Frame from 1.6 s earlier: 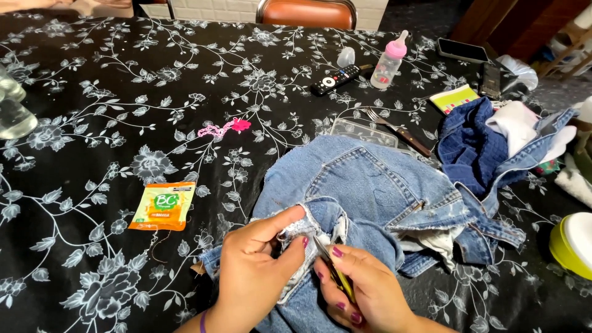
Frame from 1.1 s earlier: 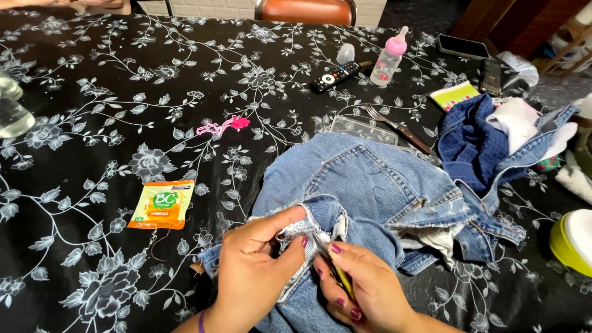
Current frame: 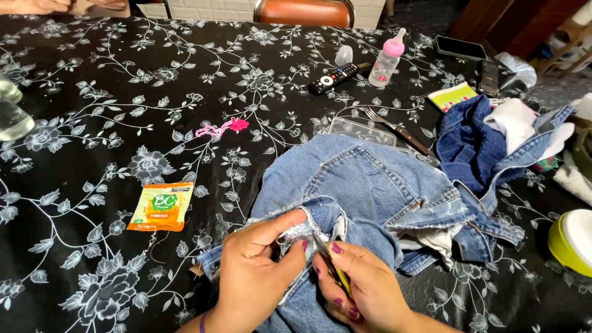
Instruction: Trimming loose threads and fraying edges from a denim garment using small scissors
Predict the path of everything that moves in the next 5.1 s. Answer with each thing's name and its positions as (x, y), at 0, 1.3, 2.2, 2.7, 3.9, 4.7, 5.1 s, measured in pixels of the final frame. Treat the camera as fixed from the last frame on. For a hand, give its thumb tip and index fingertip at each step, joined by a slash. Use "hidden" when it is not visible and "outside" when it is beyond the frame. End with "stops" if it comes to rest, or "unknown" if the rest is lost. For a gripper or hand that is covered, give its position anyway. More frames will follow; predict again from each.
yellow-handled thread snips: (336, 266) (341, 241) (365, 214) (354, 224) (357, 225) (363, 224) (362, 227)
light blue denim garment: (350, 217) (353, 223) (353, 228) stops
left hand: (301, 242)/(304, 212) (303, 245)/(309, 217) (313, 262)/(342, 234) (309, 253)/(316, 236) (326, 249)/(320, 247) (315, 246)/(312, 246) (327, 257)/(321, 248)
right hand: (330, 243)/(318, 271) (320, 240)/(331, 220) (353, 211)/(352, 213) (321, 256)/(324, 216) (328, 231)/(338, 228) (331, 228)/(344, 226) (330, 230)/(342, 230)

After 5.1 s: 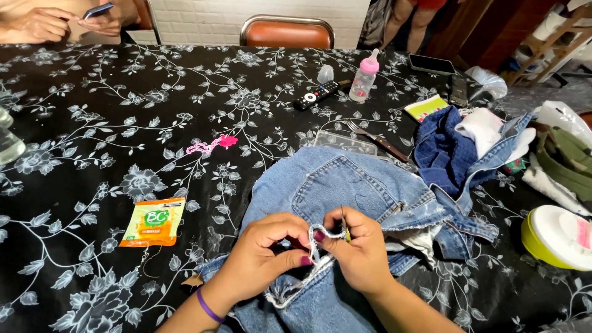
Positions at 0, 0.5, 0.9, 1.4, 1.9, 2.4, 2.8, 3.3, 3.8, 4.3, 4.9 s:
yellow-handled thread snips: (346, 228) (345, 230) (345, 230) (349, 233) (360, 258) (330, 265) (341, 274) (350, 264) (324, 251) stops
light blue denim garment: (337, 229) (336, 230) (334, 228) (331, 227) (325, 228) (325, 225) (325, 219) (329, 217) (330, 214) (328, 215) (334, 215)
left hand: (314, 256)/(308, 248) (312, 268)/(303, 259) (311, 272)/(299, 263) (292, 270)/(292, 268) (291, 255)/(297, 250) (277, 244)/(283, 246) (291, 240)/(283, 259) (295, 242)/(295, 244) (306, 248)/(295, 259) (308, 253)/(297, 262) (309, 258)/(296, 270)
right hand: (316, 233)/(328, 233) (318, 236)/(329, 234) (314, 241)/(324, 236) (312, 242)/(324, 234) (324, 245)/(334, 236) (316, 255)/(320, 253) (328, 266)/(330, 266) (327, 289)/(325, 257) (330, 256)/(332, 257) (326, 252)/(332, 255) (328, 249)/(338, 259)

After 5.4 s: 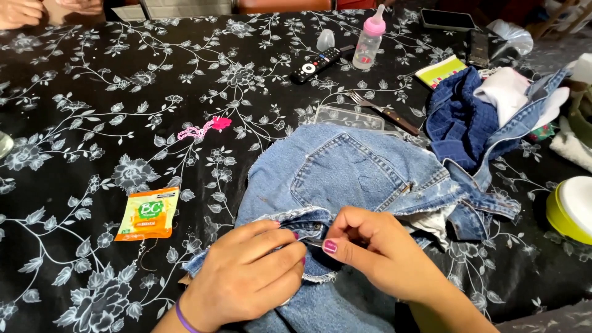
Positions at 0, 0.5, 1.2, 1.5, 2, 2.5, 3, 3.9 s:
light blue denim garment: (334, 211) (333, 212) (333, 209) (334, 208) (339, 206) (347, 203) stops
left hand: (305, 254)/(288, 273) (302, 249)/(284, 269) (306, 254)/(286, 278) (305, 260)/(284, 281) (309, 257)/(289, 278) (310, 248)/(298, 267) (312, 258)/(299, 275) (307, 256)/(303, 268)
right hand: (325, 244)/(335, 253) (335, 247)/(348, 259) (325, 244)/(336, 252) (327, 245)/(338, 253) (324, 245)/(339, 255) (329, 243)/(343, 254) (321, 244)/(336, 254) (327, 244)/(343, 257)

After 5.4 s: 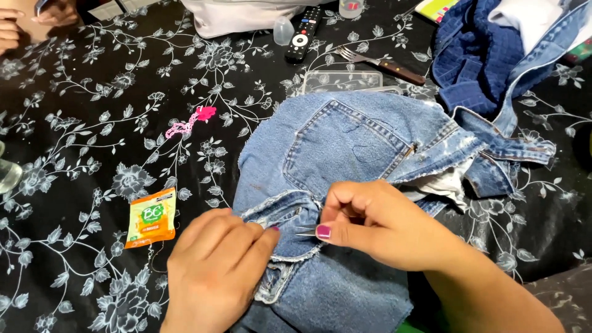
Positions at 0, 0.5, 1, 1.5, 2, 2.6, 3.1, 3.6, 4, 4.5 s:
yellow-handled thread snips: (310, 231) (323, 235) (302, 234) (325, 236) (330, 239) (324, 242) (308, 245) (318, 247) (310, 238) (308, 235)
left hand: (272, 231)/(275, 234) (278, 243)/(274, 263) (286, 253)/(285, 268) (293, 253)/(290, 267) (297, 259)/(294, 271) (292, 267)/(299, 270) (297, 268)/(303, 272) (296, 258)/(295, 274) (296, 260)/(300, 270) (299, 265)/(299, 272)
right hand: (317, 231)/(332, 237) (314, 239)/(323, 244) (305, 233)/(321, 242) (307, 241)/(321, 244) (314, 246)/(332, 249) (315, 246)/(337, 252) (312, 244)/(332, 251) (326, 247)/(339, 249) (315, 234)/(335, 248) (311, 232)/(331, 245)

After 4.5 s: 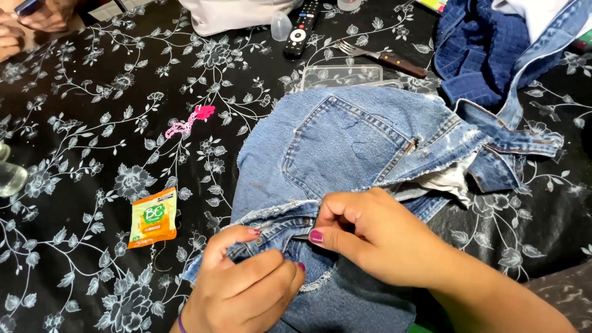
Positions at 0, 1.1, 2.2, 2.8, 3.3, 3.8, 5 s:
yellow-handled thread snips: (305, 237) (310, 246) (307, 250) (340, 235) (320, 245) (343, 190) (320, 211)
light blue denim garment: (327, 189) (324, 189) (323, 192) (326, 192) (322, 199) (325, 202) (325, 208)
left hand: (295, 268)/(296, 276) (299, 272)/(299, 274) (292, 272)/(294, 286) (292, 268)/(295, 279) (266, 242)/(276, 243) (281, 249)/(281, 255) (303, 259)/(284, 271)
right hand: (308, 234)/(329, 247) (313, 244)/(334, 252) (314, 248)/(340, 234) (333, 275)/(326, 239) (302, 239)/(294, 230) (309, 216)/(337, 210) (297, 238)/(318, 233)

